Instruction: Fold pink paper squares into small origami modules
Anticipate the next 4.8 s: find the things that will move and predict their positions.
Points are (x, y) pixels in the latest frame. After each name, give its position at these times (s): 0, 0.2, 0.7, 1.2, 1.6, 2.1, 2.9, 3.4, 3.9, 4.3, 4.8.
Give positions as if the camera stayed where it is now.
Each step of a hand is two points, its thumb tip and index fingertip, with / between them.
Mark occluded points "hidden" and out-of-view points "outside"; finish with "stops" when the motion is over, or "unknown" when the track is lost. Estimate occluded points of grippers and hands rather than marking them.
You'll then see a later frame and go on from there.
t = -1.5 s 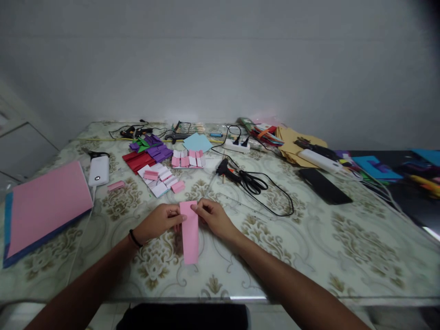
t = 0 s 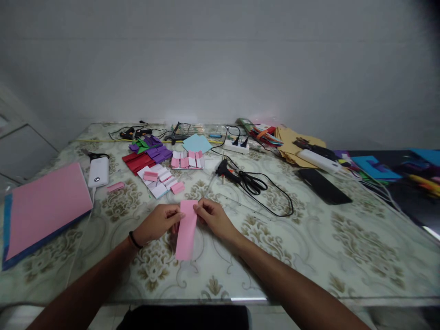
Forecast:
pink paper strip: (186, 230) (185, 227) (187, 223) (189, 218) (187, 213) (188, 212) stops
left hand: (185, 214)/(179, 223) (184, 211)/(178, 221) (187, 216)/(179, 225) (187, 216)/(179, 225) (187, 213)/(180, 221) (190, 225)/(181, 232) (188, 218)/(182, 228) (188, 218)/(182, 229) (186, 214)/(181, 226) (186, 215)/(185, 225) (187, 215)/(188, 222)
right hand: (194, 204)/(199, 215) (190, 208)/(199, 218) (193, 204)/(200, 215) (193, 204)/(202, 217) (192, 206)/(199, 217) (192, 205)/(201, 216) (191, 208)/(203, 218) (191, 206)/(200, 220) (190, 208)/(197, 222) (188, 212)/(195, 223) (187, 214)/(195, 225)

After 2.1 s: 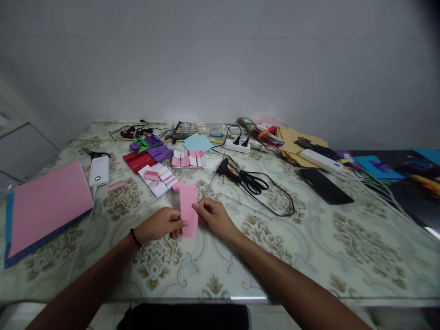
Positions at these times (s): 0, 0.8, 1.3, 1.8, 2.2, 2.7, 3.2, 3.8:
left hand: (191, 224)/(182, 231) (188, 217)/(182, 227) (188, 217)/(182, 228) (187, 213)/(182, 225) (187, 215)/(186, 224) stops
right hand: (193, 204)/(201, 215) (192, 207)/(203, 217) (192, 205)/(201, 219) (191, 207)/(198, 221) (189, 211)/(196, 222) stops

